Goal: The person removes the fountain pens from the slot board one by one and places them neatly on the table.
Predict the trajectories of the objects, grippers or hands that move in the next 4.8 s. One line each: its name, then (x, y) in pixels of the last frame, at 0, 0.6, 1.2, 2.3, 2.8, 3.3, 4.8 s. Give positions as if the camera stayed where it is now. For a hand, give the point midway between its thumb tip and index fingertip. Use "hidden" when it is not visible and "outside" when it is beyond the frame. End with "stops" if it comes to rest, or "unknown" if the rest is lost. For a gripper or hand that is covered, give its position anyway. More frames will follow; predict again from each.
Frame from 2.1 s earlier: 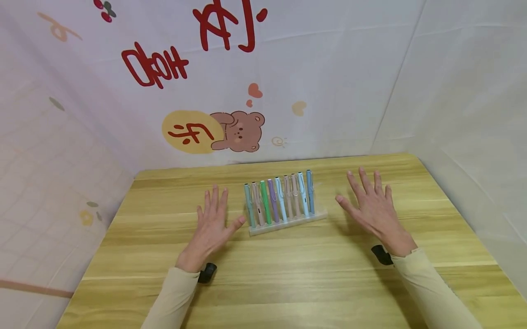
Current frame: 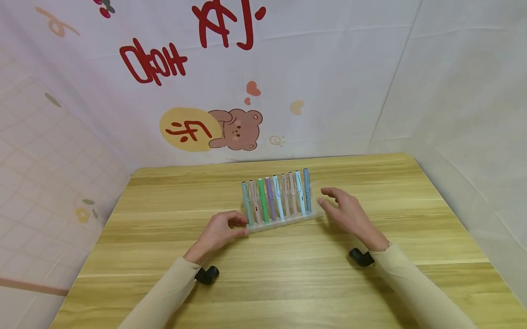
steel-blue fountain pen: (307, 190) (307, 190) (309, 189) (326, 180) (341, 183) (344, 191) (335, 202)
right hand: (322, 196) (311, 199) (310, 198) (326, 188) (340, 190) (344, 196) (335, 207)

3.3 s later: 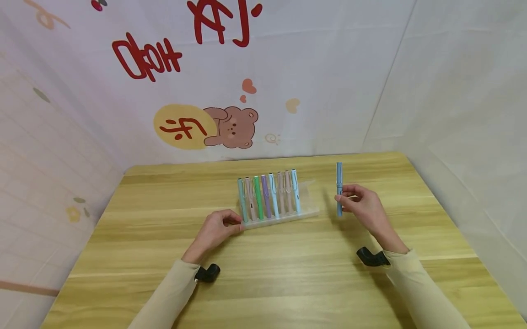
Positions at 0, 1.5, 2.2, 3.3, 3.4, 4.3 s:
steel-blue fountain pen: (339, 189) (330, 201) (328, 201) (327, 200) (327, 200) (325, 188)
right hand: (339, 194) (330, 205) (330, 205) (331, 203) (331, 203) (330, 189)

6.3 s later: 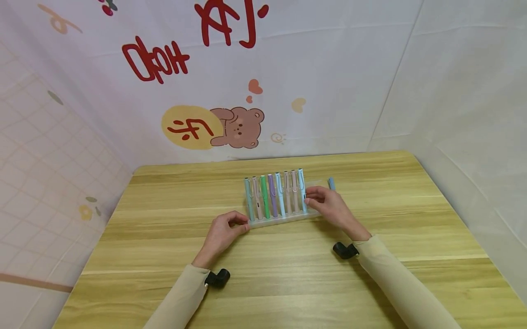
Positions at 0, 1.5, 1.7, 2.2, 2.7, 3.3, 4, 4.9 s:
pale blue fountain pen: (303, 190) (305, 187) (306, 186) (310, 181) (319, 178) (332, 179) (345, 183) (350, 189)
right hand: (305, 197) (307, 195) (308, 193) (311, 189) (319, 186) (332, 186) (346, 190) (351, 196)

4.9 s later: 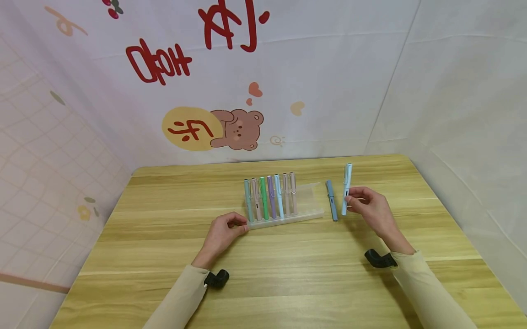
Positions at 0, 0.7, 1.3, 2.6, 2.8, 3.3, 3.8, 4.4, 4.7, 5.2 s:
pale blue fountain pen: (347, 189) (344, 193) (343, 199) stops
right hand: (348, 196) (347, 200) (344, 204) (343, 206) (343, 206) (343, 207) (342, 207) (346, 205) (352, 200) (353, 195)

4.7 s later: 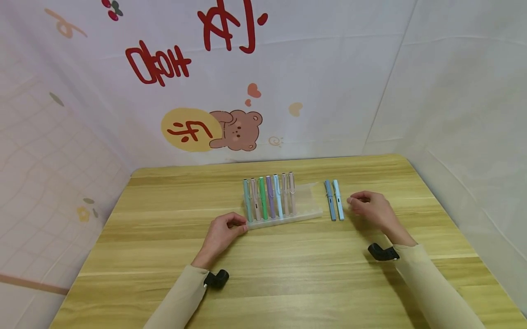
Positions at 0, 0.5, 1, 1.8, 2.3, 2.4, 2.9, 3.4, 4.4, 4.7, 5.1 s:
beige fountain pen: (292, 193) (292, 193) (292, 193) (292, 193) (292, 193) (292, 193) (292, 193) (293, 193) (296, 186) stops
right hand: (351, 200) (351, 194) (331, 199) (308, 199) (300, 198) (299, 199) (294, 201) (294, 202) (297, 193) stops

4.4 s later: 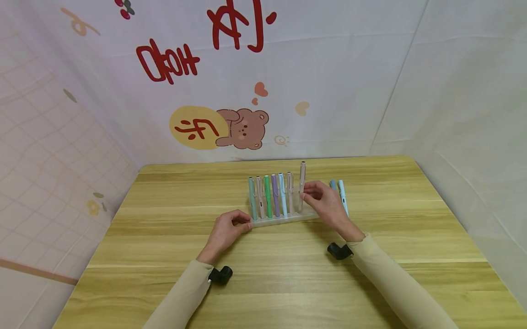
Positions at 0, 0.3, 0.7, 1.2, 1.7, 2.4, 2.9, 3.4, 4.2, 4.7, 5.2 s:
beige fountain pen: (301, 186) (302, 185) (305, 184) (314, 182) (323, 181) (338, 181) (347, 184) (356, 187) (358, 192) (355, 193) (355, 197)
right hand: (302, 192) (303, 192) (306, 192) (314, 191) (324, 190) (339, 190) (349, 190) (359, 192) (360, 197) (358, 199) (357, 203)

